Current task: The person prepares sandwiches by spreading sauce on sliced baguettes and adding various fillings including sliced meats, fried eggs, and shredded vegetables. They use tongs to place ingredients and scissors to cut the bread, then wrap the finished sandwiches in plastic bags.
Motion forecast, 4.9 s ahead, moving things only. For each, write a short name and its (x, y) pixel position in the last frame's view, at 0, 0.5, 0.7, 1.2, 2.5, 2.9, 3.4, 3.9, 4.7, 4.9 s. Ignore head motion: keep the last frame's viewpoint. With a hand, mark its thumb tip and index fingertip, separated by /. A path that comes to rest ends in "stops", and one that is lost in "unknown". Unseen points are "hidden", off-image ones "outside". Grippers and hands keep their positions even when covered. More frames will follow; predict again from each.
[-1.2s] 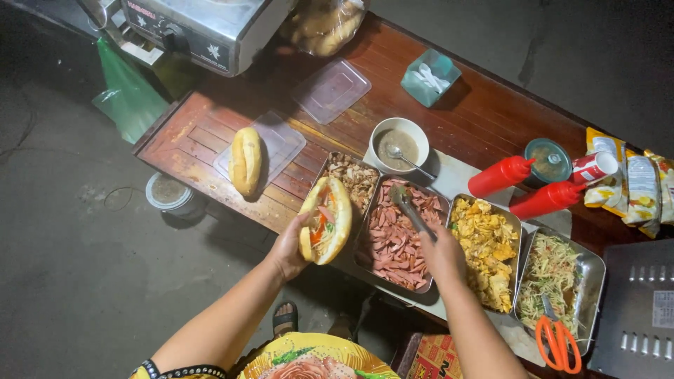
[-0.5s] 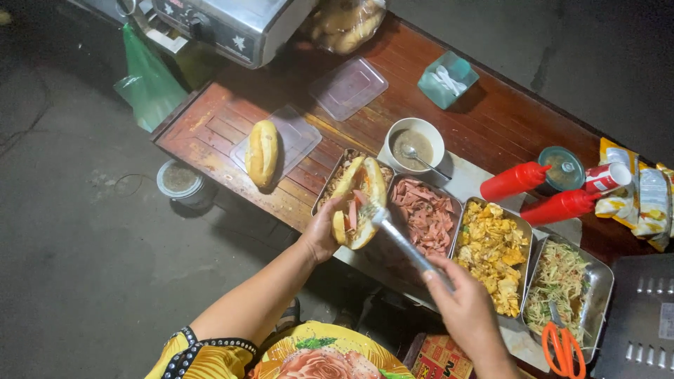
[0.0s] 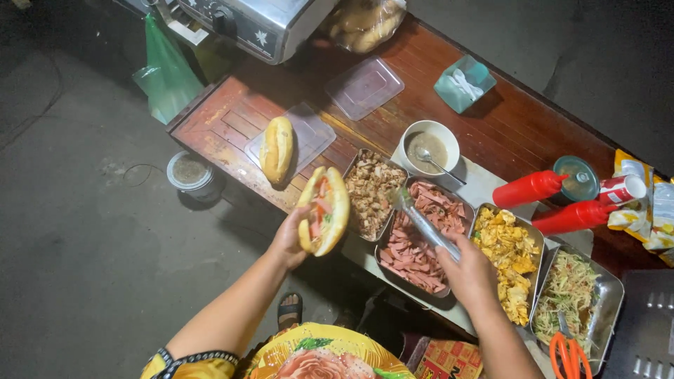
open filled baguette: (323, 211) (315, 215) (323, 214) (323, 214) (336, 204) (305, 210) (309, 209) (311, 209) (308, 207) (303, 208)
metal tongs: (424, 224) (414, 207) (409, 210) (410, 206) (368, 209) (402, 210) (403, 217) (401, 214) (398, 215) (400, 228)
left hand: (316, 208)/(322, 205) (307, 211)/(312, 213) (313, 208)/(319, 214) (313, 205)/(320, 214) (317, 196)/(330, 205) (286, 203)/(301, 208) (289, 203)/(306, 209) (292, 202)/(307, 210) (290, 200)/(308, 206) (282, 202)/(300, 205)
right hand: (440, 249)/(442, 238) (424, 231)/(426, 222) (418, 237)/(421, 225) (420, 229)/(421, 221) (384, 234)/(384, 220) (412, 231)/(418, 221) (415, 242)/(419, 227) (423, 241)/(418, 227) (419, 238)/(418, 225) (420, 246)/(422, 236)

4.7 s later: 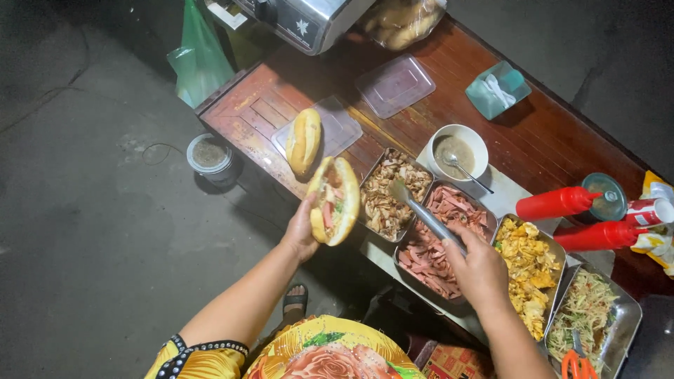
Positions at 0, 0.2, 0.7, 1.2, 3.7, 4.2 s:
open filled baguette: (333, 201) (328, 202) (346, 200) (360, 196) outside outside
metal tongs: (428, 218) (426, 231) (429, 236) (464, 230) hidden hidden
closed golden baguette: (303, 141) (303, 141) (303, 141) (303, 141) outside outside
left hand: (317, 193)/(332, 201) (308, 195)/(325, 199) (327, 193)/(345, 199) (338, 185)/(361, 195) outside outside
right hand: (448, 243)/(446, 230) (445, 251)/(447, 241) (450, 261)/(446, 247) (477, 269)/(476, 250) outside outside

